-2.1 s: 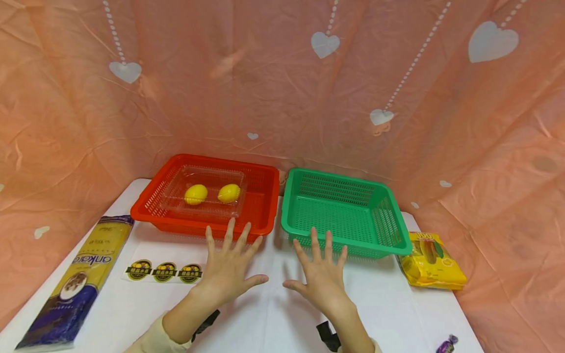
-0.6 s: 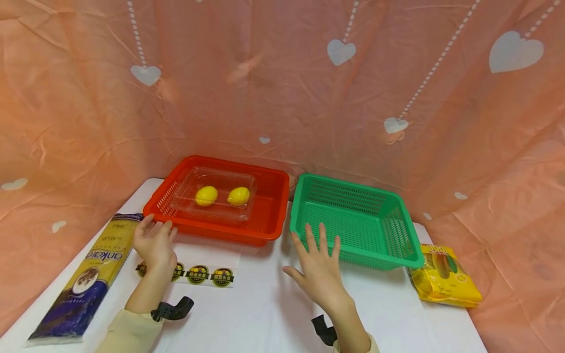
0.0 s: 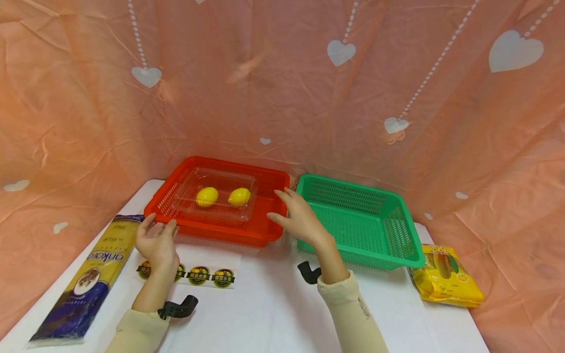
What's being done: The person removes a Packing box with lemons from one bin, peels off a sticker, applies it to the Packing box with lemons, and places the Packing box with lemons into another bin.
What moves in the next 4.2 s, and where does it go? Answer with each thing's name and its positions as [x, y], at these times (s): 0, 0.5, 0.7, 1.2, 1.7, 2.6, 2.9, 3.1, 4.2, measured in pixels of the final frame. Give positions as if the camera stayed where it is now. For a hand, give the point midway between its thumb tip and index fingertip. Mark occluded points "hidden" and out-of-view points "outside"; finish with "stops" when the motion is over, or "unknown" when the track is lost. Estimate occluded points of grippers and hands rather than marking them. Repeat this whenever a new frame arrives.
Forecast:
clear plastic box with lemons: [216, 194] [216, 194] [216, 194] [216, 194] [216, 195] [215, 197] [216, 200] [214, 202] [230, 179]
right hand: [268, 203] [252, 175] [250, 175] [246, 179] [248, 181] [245, 189] [245, 189] [244, 192] [263, 169]

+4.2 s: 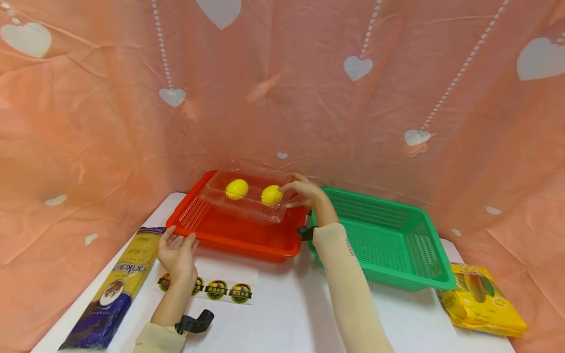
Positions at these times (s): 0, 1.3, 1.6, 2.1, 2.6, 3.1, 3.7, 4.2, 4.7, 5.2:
clear plastic box with lemons: [248, 191] [318, 297] [317, 308] [318, 313] [315, 315] stops
white sticker sheet: [207, 281] [207, 281] [207, 281] [207, 281] [207, 281] [207, 281] [207, 281] [210, 280] [212, 280] [169, 260]
round black and gold sticker: [164, 282] [164, 282] [164, 282] [164, 282] [164, 282] [164, 282] [164, 282] [174, 280] [177, 284] [137, 265]
left hand: [181, 229] [182, 228] [182, 228] [182, 229] [181, 229] [168, 235] [165, 266] [168, 267] [169, 269] [143, 256]
right hand: [280, 181] [356, 268] [357, 284] [357, 292] [353, 293] [352, 293] [357, 293] [364, 290] [366, 289] [373, 278]

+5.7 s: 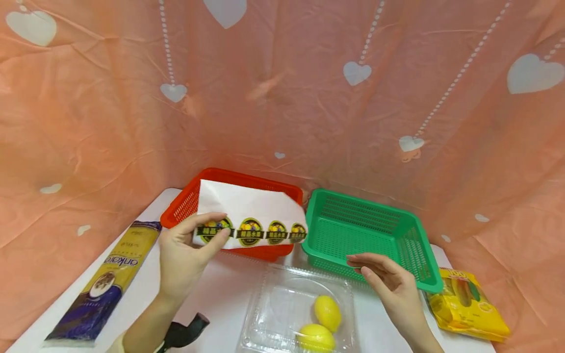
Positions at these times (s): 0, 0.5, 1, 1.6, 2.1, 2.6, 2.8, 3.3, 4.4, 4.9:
white sticker sheet: [250, 218] [320, 236] [334, 234] [319, 241] [320, 245] [321, 244] [321, 245] [317, 243] hidden [190, 273]
round black and gold sticker: [215, 229] [292, 242] [303, 251] [304, 246] [311, 249] [311, 252] [313, 253] [309, 248] [333, 246] [334, 249]
left hand: [223, 225] [292, 238] [285, 236] [291, 247] [294, 250] [296, 254] [297, 255] [293, 253] unknown
right hand: [356, 263] [310, 257] [304, 251] [300, 254] [301, 254] [300, 255] [300, 255] [303, 250] [338, 246] [339, 249]

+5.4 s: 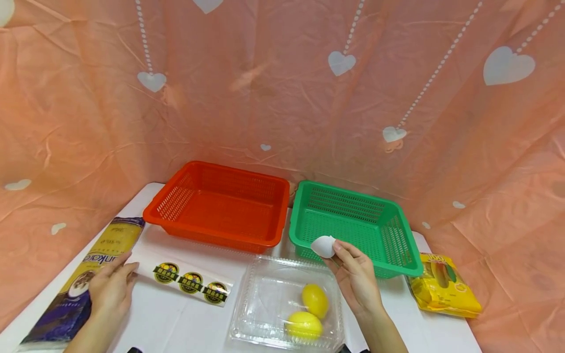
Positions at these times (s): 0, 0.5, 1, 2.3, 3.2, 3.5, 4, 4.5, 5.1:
round black and gold sticker: [324, 246] [323, 248] [321, 248] [301, 257] [306, 264] [305, 265] [300, 280] [295, 293] [295, 297]
left hand: [133, 254] [126, 252] [145, 225] [296, 257] [296, 266] [294, 264] [289, 278] [284, 295] [285, 299]
right hand: [328, 245] [328, 247] [325, 247] [304, 263] [308, 266] [311, 268] [304, 283] [300, 294] [296, 299]

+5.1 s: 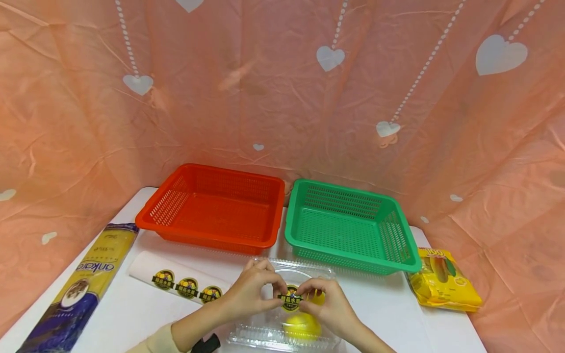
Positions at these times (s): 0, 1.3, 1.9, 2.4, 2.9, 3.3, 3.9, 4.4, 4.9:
left hand: [281, 300] [280, 292] [281, 275] [278, 273] [275, 308] [272, 311] [274, 325] [271, 323] [263, 317]
right hand: [292, 300] [293, 289] [298, 277] [291, 293] [292, 310] [299, 311] [294, 325] [300, 324] [348, 287]

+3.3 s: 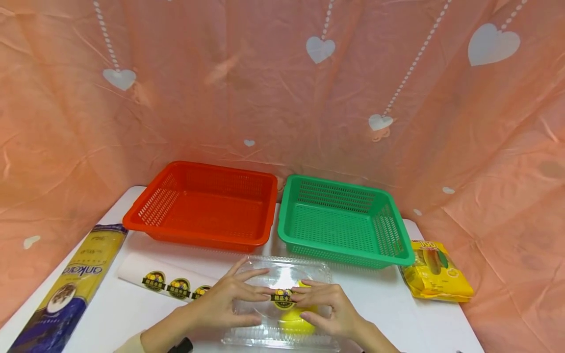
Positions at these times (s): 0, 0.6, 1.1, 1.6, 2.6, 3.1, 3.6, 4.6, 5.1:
clear plastic box with lemons: [282, 303] [282, 303] [282, 303] [282, 303] [282, 304] [284, 304] [299, 287] [358, 187] [354, 210]
round black and gold sticker: [283, 298] [284, 304] [284, 303] [284, 296] [283, 296] [287, 299] [301, 281] [360, 180] [355, 204]
left hand: [265, 310] [268, 324] [265, 322] [256, 316] [241, 283] [244, 284] [255, 263] [324, 167] [324, 189]
right hand: [293, 309] [288, 324] [294, 322] [341, 284] [409, 255] [398, 253] stops

